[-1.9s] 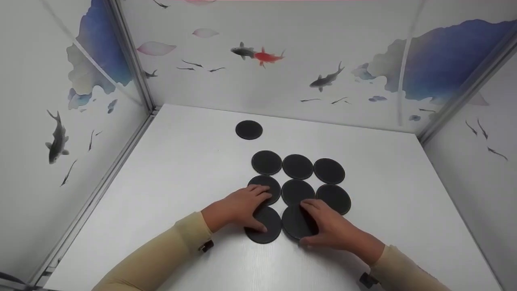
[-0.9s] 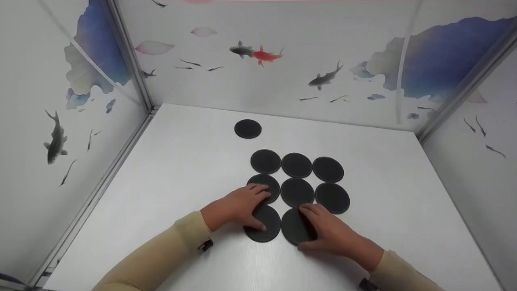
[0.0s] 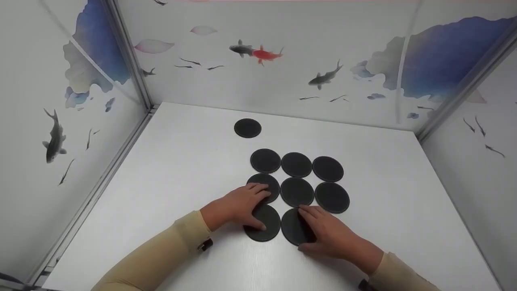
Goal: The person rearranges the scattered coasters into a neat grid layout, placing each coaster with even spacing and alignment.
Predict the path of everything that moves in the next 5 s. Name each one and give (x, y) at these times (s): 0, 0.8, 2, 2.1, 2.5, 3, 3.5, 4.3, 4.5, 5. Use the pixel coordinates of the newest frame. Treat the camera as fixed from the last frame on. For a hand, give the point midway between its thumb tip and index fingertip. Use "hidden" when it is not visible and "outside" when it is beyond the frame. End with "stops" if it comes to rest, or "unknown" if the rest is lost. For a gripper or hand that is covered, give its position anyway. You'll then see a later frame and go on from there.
right hand: (301, 227) (301, 227) (295, 177) (292, 170) (278, 148) (267, 133) (258, 127) (256, 129) stops

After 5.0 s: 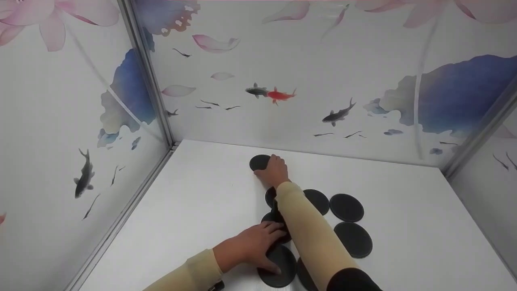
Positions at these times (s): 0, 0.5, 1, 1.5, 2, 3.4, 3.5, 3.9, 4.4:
round black coaster: (263, 164) (262, 164) (265, 162) (280, 158) (282, 163) (313, 191) (315, 195) (329, 210) (339, 222)
right hand: (268, 164) (269, 165) (271, 162) (286, 159) (288, 163) (320, 191) (323, 194) (336, 210) (346, 222)

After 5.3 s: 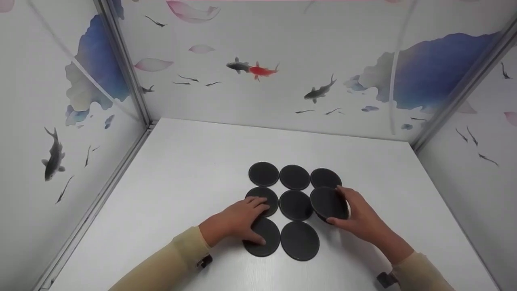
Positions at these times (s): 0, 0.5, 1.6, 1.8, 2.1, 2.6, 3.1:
round black coaster: (330, 204) (334, 211) (339, 234) (340, 235) (341, 239) (341, 244) (340, 246)
right hand: (335, 203) (340, 212) (345, 232) (345, 234) (347, 237) (346, 243) (344, 244)

